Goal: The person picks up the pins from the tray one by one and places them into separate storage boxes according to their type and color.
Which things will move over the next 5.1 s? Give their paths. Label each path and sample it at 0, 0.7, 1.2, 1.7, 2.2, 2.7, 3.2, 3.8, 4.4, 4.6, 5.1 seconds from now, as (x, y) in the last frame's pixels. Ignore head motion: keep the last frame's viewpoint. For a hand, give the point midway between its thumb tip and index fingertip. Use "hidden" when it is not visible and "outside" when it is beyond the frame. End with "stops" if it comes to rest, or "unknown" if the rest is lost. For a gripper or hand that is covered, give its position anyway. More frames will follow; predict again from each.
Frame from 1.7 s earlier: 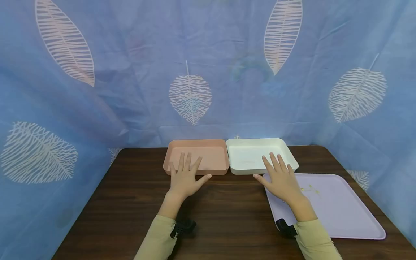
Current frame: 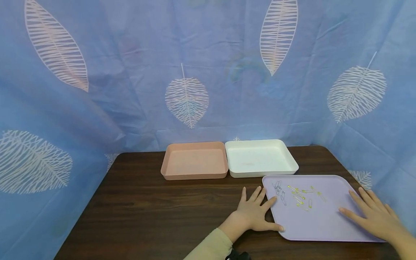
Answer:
lavender plastic tray: (320, 207) (319, 207) (306, 209) (289, 210) (268, 211) (247, 212) (233, 211) (225, 211) stops
right hand: (351, 197) (355, 208) (343, 212) (326, 217) (307, 222) (290, 225) (277, 227) (270, 226) (266, 218) (263, 211) (249, 195)

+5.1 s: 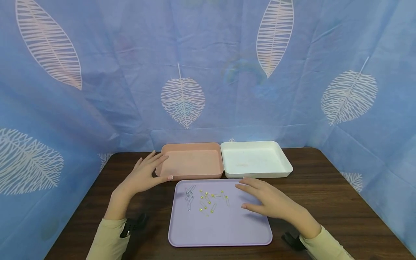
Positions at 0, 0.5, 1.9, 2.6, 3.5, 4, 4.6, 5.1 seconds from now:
gold safety pin: (222, 194) (222, 194) (222, 194) (227, 198) (226, 197) (222, 188) (212, 169) (209, 157)
left hand: (174, 166) (174, 154) (174, 162) (174, 162) unknown
right hand: (244, 196) (235, 184) (233, 195) (235, 199) (233, 196) (226, 185) (218, 167) (214, 156)

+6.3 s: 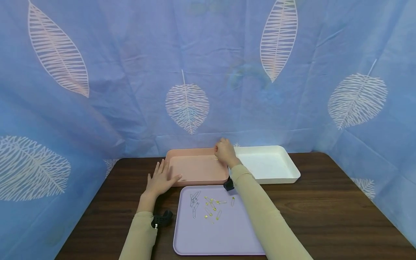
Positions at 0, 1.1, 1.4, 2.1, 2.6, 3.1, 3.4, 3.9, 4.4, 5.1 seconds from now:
right hand: (221, 152) (223, 154) (225, 157) (233, 171) (236, 186) (238, 198) (239, 202) (245, 202) (246, 201) (237, 193)

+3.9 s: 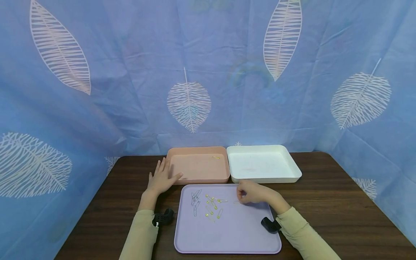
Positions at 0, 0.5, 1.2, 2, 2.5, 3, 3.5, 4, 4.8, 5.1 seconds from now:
gold safety pin: (239, 201) (239, 202) (232, 194) (222, 177) (215, 169) (210, 162) (210, 158) (212, 157) stops
right hand: (247, 201) (247, 200) (238, 192) (228, 177) (220, 167) (216, 161) (216, 157) (219, 155) (218, 156) (220, 159)

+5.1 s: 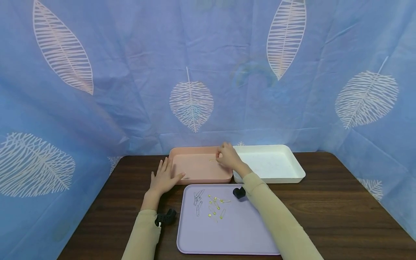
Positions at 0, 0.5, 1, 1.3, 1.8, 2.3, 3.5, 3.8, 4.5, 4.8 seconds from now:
gold safety pin: (226, 201) (226, 201) (226, 201) (226, 201) (226, 201) (226, 201) (224, 201) (221, 197) (214, 182) (211, 174)
right hand: (222, 159) (224, 163) (226, 172) (231, 178) (232, 189) (231, 199) (233, 200) (229, 196) (221, 181) (220, 174)

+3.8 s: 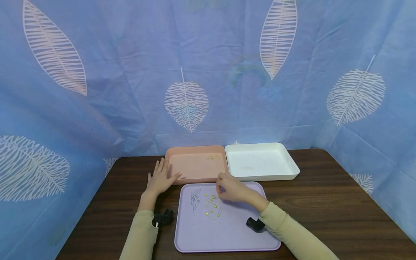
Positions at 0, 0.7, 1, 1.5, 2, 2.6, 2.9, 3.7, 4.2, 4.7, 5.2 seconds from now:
gold safety pin: (218, 196) (211, 181) (207, 173) (206, 162) (205, 155) (205, 153) (205, 153) (204, 157) stops
right hand: (225, 195) (218, 180) (216, 173) (215, 163) (214, 157) (212, 152) (212, 152) (208, 151) (205, 154) (207, 163) (213, 172)

